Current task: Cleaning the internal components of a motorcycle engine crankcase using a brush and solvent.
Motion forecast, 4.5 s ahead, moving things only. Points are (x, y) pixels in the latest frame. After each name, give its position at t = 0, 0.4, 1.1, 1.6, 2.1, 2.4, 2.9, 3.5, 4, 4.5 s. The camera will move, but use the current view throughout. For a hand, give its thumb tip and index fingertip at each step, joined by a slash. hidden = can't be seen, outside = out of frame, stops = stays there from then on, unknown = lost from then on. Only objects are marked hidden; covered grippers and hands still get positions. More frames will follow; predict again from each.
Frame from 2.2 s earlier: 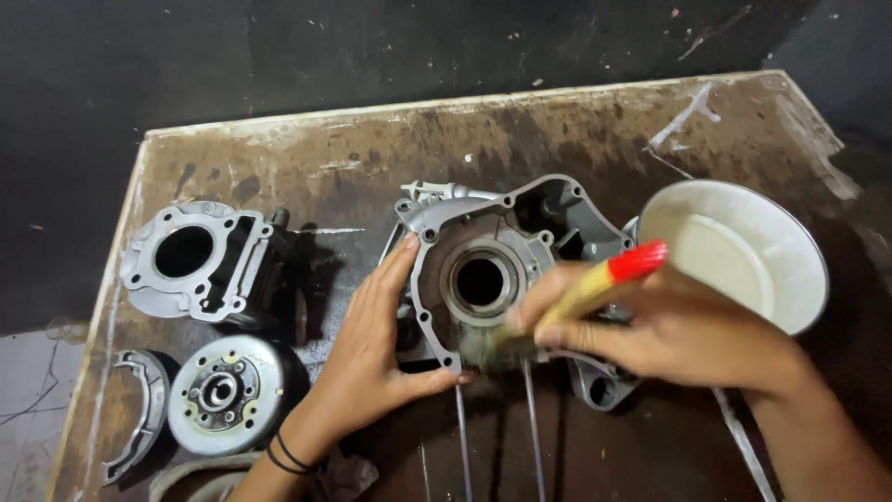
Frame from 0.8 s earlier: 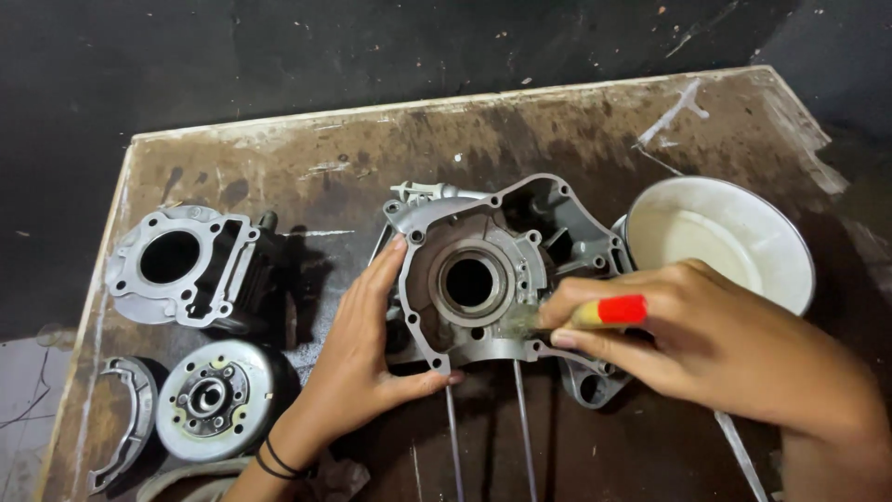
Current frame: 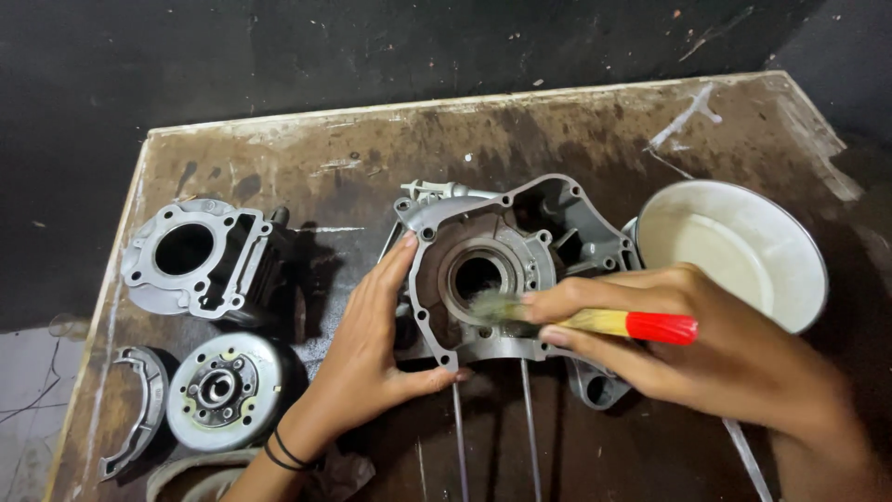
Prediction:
wooden paintbrush with red tip: (583, 319) (577, 308) (533, 316) (538, 306) (539, 283) (540, 291) (557, 334) (545, 294) (542, 329) (530, 329)
right hand: (574, 347)/(554, 321) (562, 364)/(543, 342) (494, 331)/(494, 322) (496, 327)/(481, 277) (500, 321)/(480, 296) (505, 321)/(482, 291) (508, 356)/(497, 331) (503, 328)/(485, 296) (493, 348)/(479, 318) (493, 320)/(481, 293)

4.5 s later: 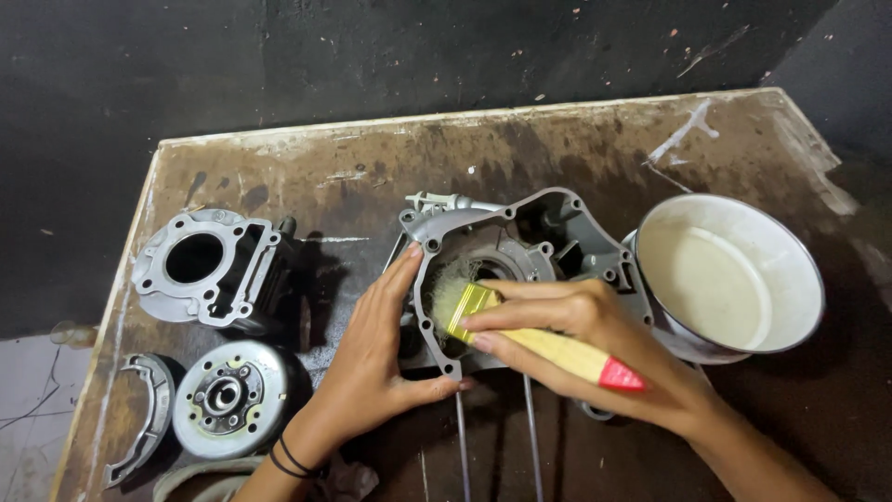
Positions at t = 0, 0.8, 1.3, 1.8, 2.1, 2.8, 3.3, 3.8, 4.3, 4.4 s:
wooden paintbrush with red tip: (535, 339) (550, 338) (543, 352) (539, 350) (538, 342) (551, 359) (558, 352) (570, 373) (555, 434) (575, 412)
right hand: (499, 330)/(488, 303) (483, 318)/(459, 290) (489, 367)/(468, 353) (490, 366)/(470, 352) (499, 368)/(474, 350) (492, 377)/(476, 370) (511, 377)/(489, 371) (539, 386)/(517, 380) (533, 455)/(521, 445) outside

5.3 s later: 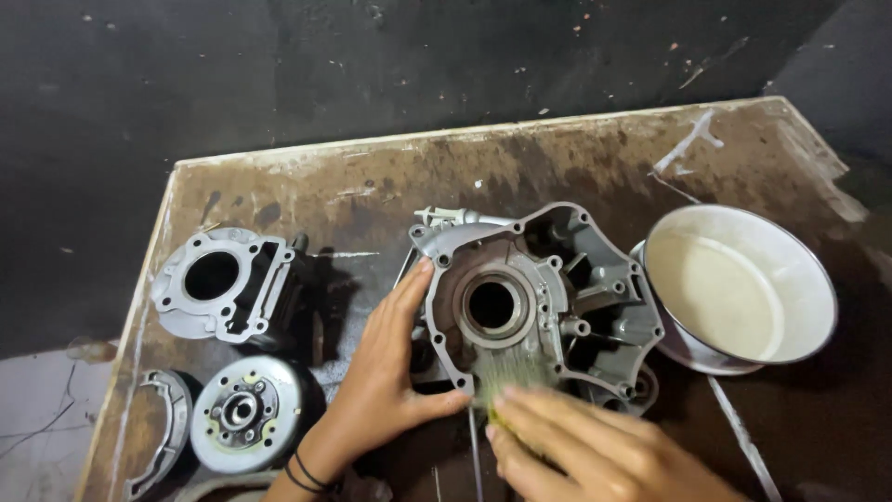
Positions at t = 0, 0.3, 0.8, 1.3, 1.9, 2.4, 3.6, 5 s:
wooden paintbrush with red tip: (519, 407) (522, 418) (513, 440) (794, 271) (709, 320) (523, 371) (601, 303) (638, 356)
left hand: (469, 391)/(422, 264) (473, 406)/(423, 259) (470, 426)/(427, 252) (470, 430)/(422, 257) (470, 428)/(425, 258) stops
right hand: (509, 451)/(504, 418) (510, 445)/(509, 432) (500, 466)/(501, 440) (732, 281)/(715, 246) (626, 305)/(621, 276) (547, 364)/(510, 338) (553, 339)/(533, 319) (596, 366)/(588, 347)

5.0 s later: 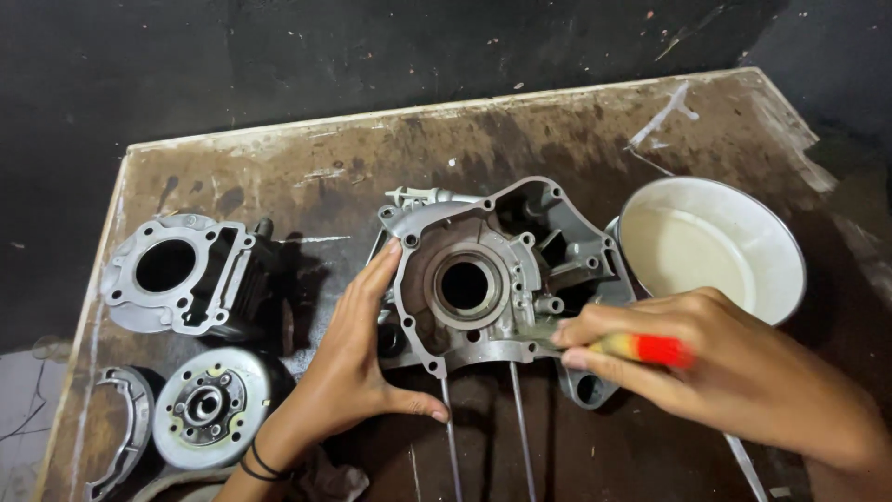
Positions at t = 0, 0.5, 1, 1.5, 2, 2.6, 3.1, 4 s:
wooden paintbrush with red tip: (608, 343) (618, 328) (617, 347) (640, 355) (749, 218) (640, 215) (568, 207) (565, 211)
right hand: (566, 355)/(558, 336) (583, 364)/(558, 343) (576, 356)/(556, 338) (570, 366)/(556, 349) (705, 244)/(701, 235) (573, 238)/(568, 221) (577, 204)/(580, 185) (579, 209)/(570, 198)

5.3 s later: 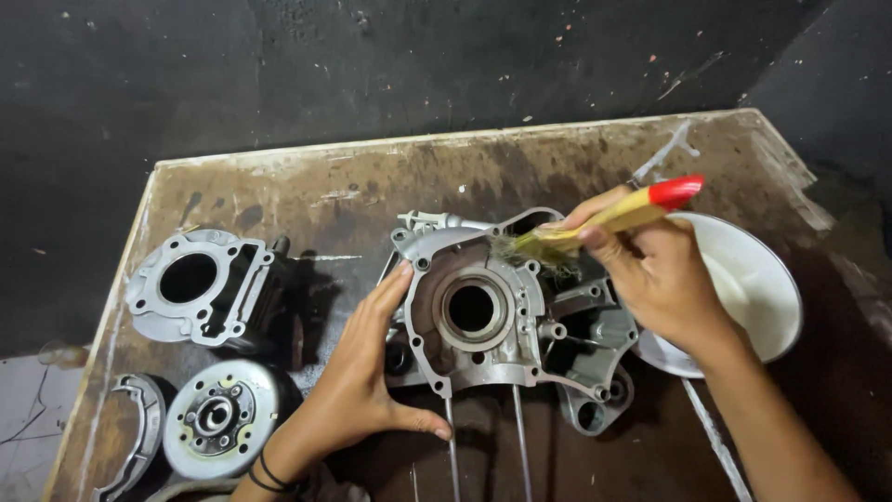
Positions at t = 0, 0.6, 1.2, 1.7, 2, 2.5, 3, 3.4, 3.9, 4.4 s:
wooden paintbrush with red tip: (599, 223) (630, 216) (637, 212) (652, 222) (657, 214) (608, 226) (591, 237) (609, 227) (601, 228) (599, 234)
right hand: (589, 230)/(581, 225) (602, 226)/(596, 221) (614, 221)/(610, 218) (627, 220)/(627, 216) (636, 218)/(636, 214) (590, 228)/(590, 225) (576, 245)/(577, 236) (587, 237)/(586, 236) (583, 241)/(579, 234) (570, 251)/(566, 243)

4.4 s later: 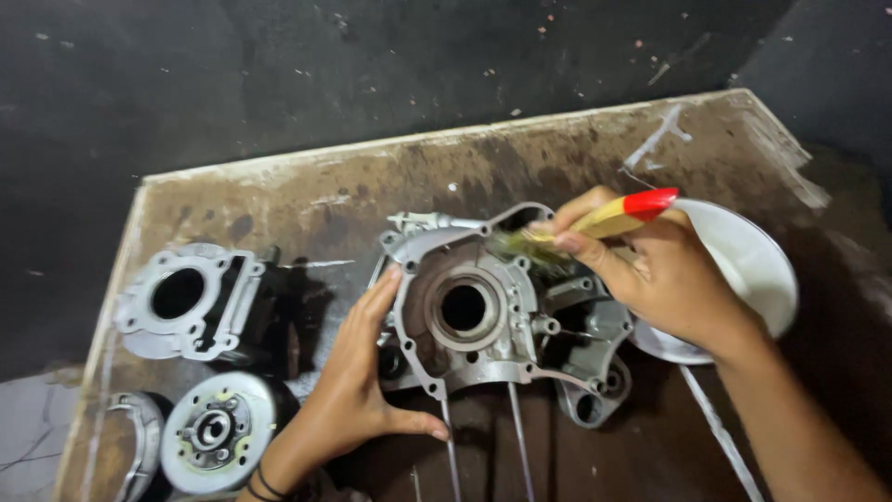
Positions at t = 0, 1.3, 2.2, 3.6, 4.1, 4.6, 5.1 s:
wooden paintbrush with red tip: (585, 227) (561, 238) (564, 235) (593, 223) (547, 242) (586, 222) (691, 230)
right hand: (557, 246)/(553, 237) (545, 250)/(551, 241) (550, 242)/(551, 237) (574, 240)/(571, 235) (540, 252)/(537, 244) (571, 234)/(571, 227) (690, 229)/(705, 231)

